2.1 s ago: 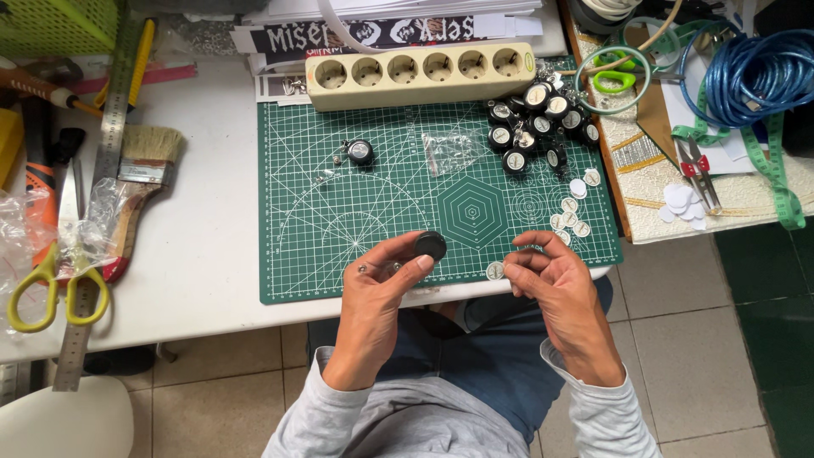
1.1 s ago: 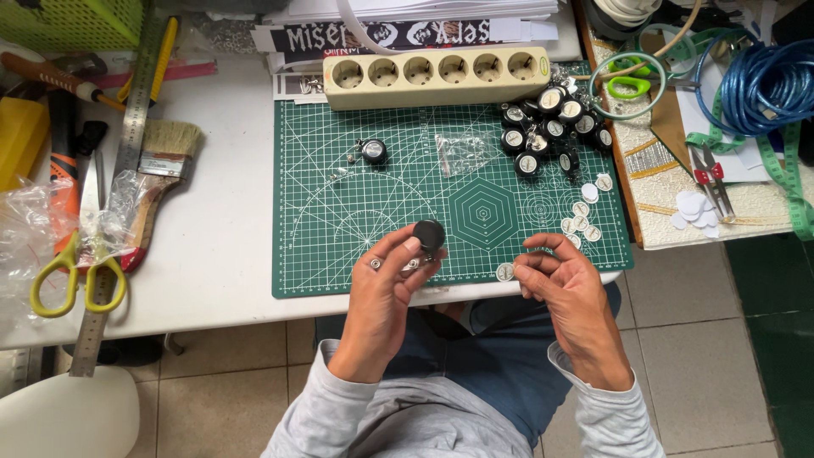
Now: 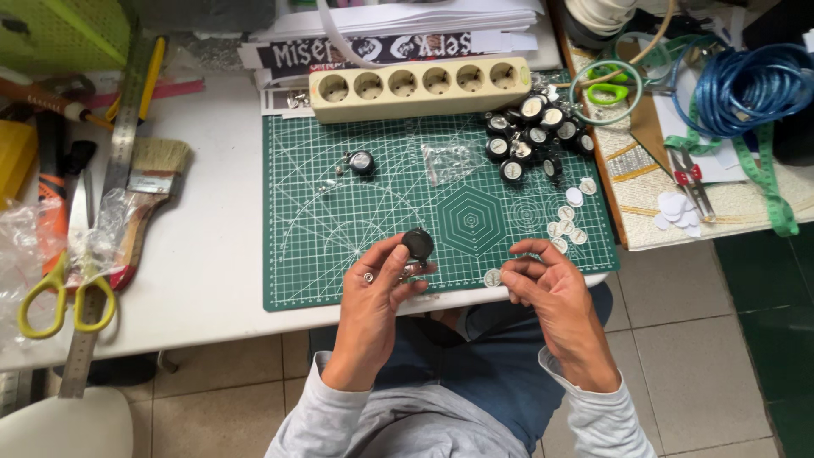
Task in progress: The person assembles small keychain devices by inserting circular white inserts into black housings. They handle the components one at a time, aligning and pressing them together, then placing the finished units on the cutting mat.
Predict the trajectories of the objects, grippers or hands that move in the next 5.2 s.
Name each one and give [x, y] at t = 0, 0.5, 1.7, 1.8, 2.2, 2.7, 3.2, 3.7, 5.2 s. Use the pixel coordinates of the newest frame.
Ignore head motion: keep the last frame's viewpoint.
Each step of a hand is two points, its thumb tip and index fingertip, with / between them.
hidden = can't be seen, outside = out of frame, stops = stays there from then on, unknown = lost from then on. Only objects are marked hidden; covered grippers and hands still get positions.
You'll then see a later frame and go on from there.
black round badge reel: [417, 244] [429, 217] [425, 211] [426, 212] [425, 212] [425, 212] [423, 212] [423, 211] outside
round white printed insert: [492, 277] [477, 259] [479, 256] [478, 256] [477, 257] [477, 255] [476, 255] [476, 255] [492, 257]
left hand: [402, 248]/[414, 234] [419, 225]/[417, 212] [410, 220]/[412, 198] [410, 222]/[413, 200] [410, 221]/[413, 201] [409, 221]/[413, 200] [407, 221]/[412, 200] [407, 220]/[411, 199] outside
right hand: [504, 277]/[511, 250] [492, 259]/[500, 235] [491, 257]/[504, 232] [491, 258]/[504, 233] [490, 259]/[502, 234] [489, 258]/[502, 232] [490, 258]/[501, 232] [488, 258]/[501, 233] [507, 260]/[514, 234]

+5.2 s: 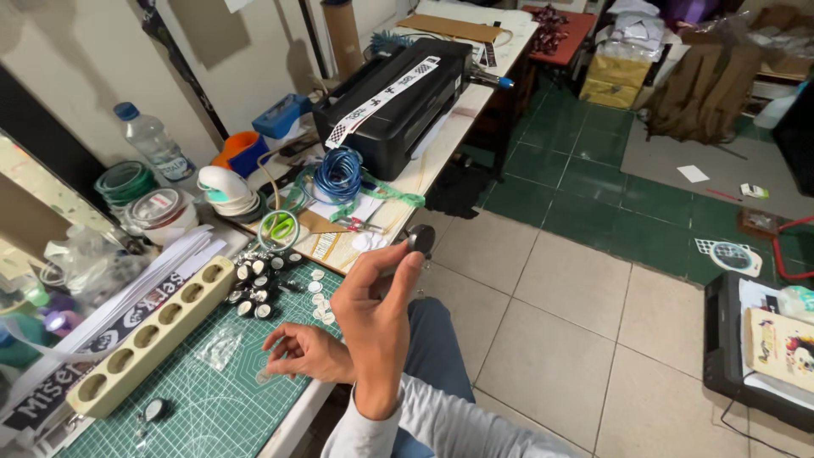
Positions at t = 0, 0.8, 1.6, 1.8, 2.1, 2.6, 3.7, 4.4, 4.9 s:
black round badge reel: [421, 239] [412, 241] [410, 242] [408, 242] [373, 253] [223, 309] [278, 324] [267, 338] [266, 340]
round white printed insert: [263, 377] [265, 372] [264, 373] [264, 371] [271, 339] [284, 275] [284, 329] [274, 338] [273, 341]
left hand: [415, 257]/[407, 243] [405, 258]/[397, 245] [400, 260]/[393, 247] [398, 259]/[391, 246] [362, 272]/[351, 257] [211, 333]/[208, 314] [260, 341]/[261, 319] [251, 359]/[248, 331] [254, 360]/[249, 332]
right hand: [271, 369]/[267, 350] [273, 366]/[268, 345] [273, 365]/[268, 346] [272, 364]/[268, 345] [270, 358]/[267, 338] [298, 272]/[300, 249] [299, 323]/[299, 283] [286, 331]/[290, 287] [286, 334]/[290, 291]

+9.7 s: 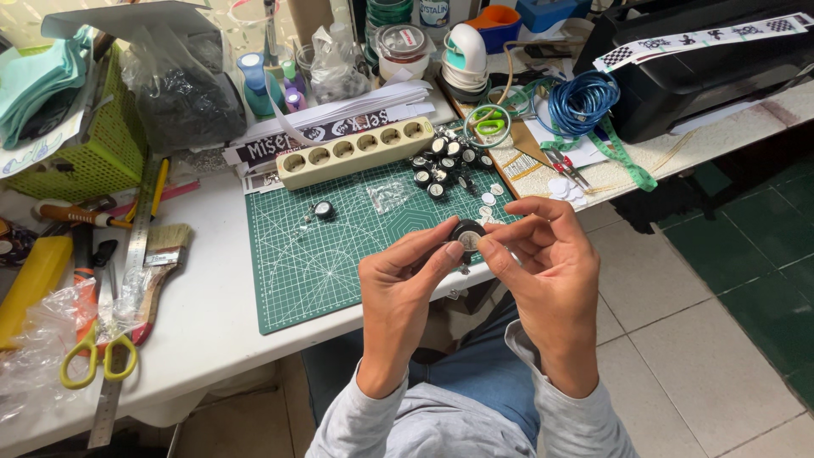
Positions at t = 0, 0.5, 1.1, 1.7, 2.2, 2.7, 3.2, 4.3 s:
black round badge reel: [467, 235] [470, 235] [469, 237] [469, 236] [467, 237] [463, 235] [460, 232] [403, 241]
round white printed insert: [468, 240] [472, 240] [472, 243] [470, 241] [468, 241] [465, 239] [463, 235] [403, 245]
left hand: [457, 249]/[455, 219] [461, 253]/[457, 220] [461, 255]/[456, 222] [462, 254]/[457, 222] [458, 251]/[455, 220] [456, 249]/[450, 222] [455, 249]/[446, 221] [394, 244]/[389, 221]
right hand: [484, 245]/[510, 207] [487, 244]/[518, 200] [486, 245]/[514, 202] [484, 246]/[513, 203] [482, 246]/[513, 203] [479, 245]/[507, 207] [475, 238]/[500, 211] [420, 236]/[414, 221]

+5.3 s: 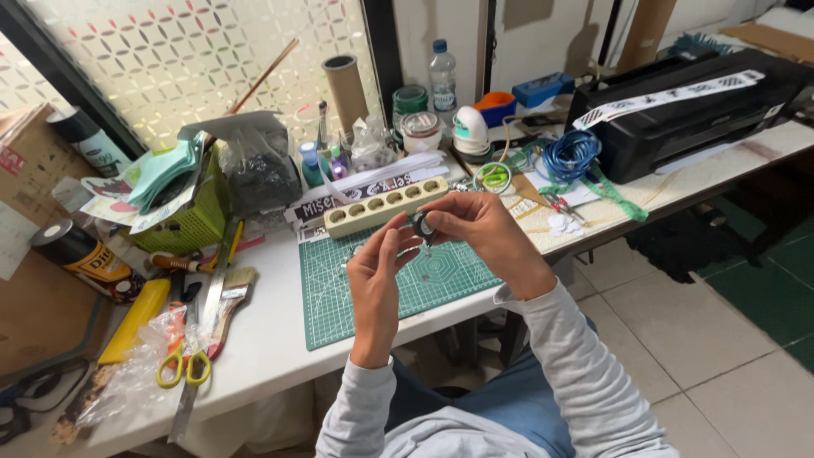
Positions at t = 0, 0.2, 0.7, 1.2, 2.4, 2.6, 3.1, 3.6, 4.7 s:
black round badge reel: [424, 224] [453, 191] [511, 156] [464, 135] [392, 282] stops
round white printed insert: [426, 225] hidden hidden hidden [393, 283] stops
left hand: [394, 239]/[405, 224] [397, 246]/[401, 240] [386, 270]/[387, 265] [386, 279]/[387, 274] stops
right hand: [434, 217]/[423, 212] [465, 182]/[449, 176] [509, 152]/[492, 136] [479, 121]/[481, 119] [402, 281]/[398, 276] stops

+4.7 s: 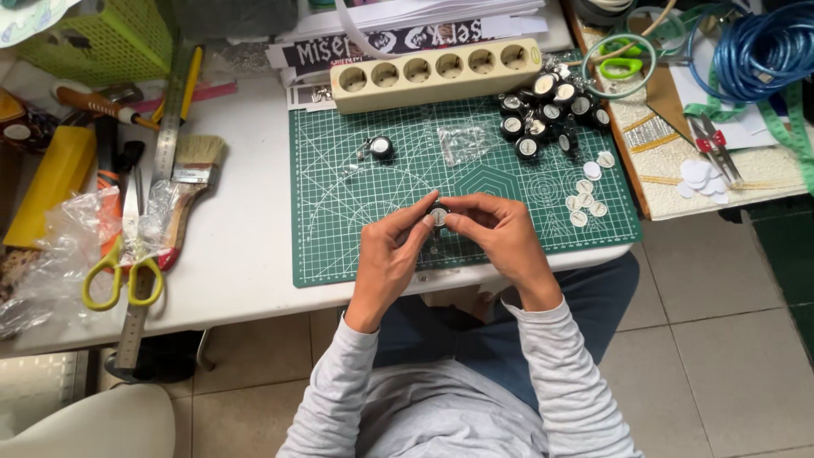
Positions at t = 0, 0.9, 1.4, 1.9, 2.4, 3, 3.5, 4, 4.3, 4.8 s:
black round badge reel: [438, 215] [439, 220] [438, 218] [440, 218] [431, 163] [431, 127] [312, 183] [300, 152] [312, 152] [311, 151]
round white printed insert: [438, 218] [439, 222] [440, 220] [440, 220] [433, 163] [432, 131] [312, 183] [301, 151] [312, 151] [311, 148]
black round badge reel: [380, 148] [380, 148] [380, 148] [380, 148] [380, 148] [380, 148] [380, 148] [363, 141] [396, 171] [438, 206]
left hand: [432, 219]/[435, 191] [427, 221]/[435, 196] [428, 224]/[433, 196] [430, 224]/[431, 196] [411, 177]/[413, 142] [399, 154]/[392, 82] [299, 184]/[295, 162] [293, 154]/[291, 140] stops
right hand: [451, 220]/[444, 203] [453, 217]/[442, 204] [454, 216]/[442, 204] [455, 215]/[443, 202] [463, 199]/[448, 189] [453, 201]/[437, 192] [438, 207]/[429, 196] [359, 162]/[363, 129] [389, 191]/[389, 160] [445, 228]/[421, 189]

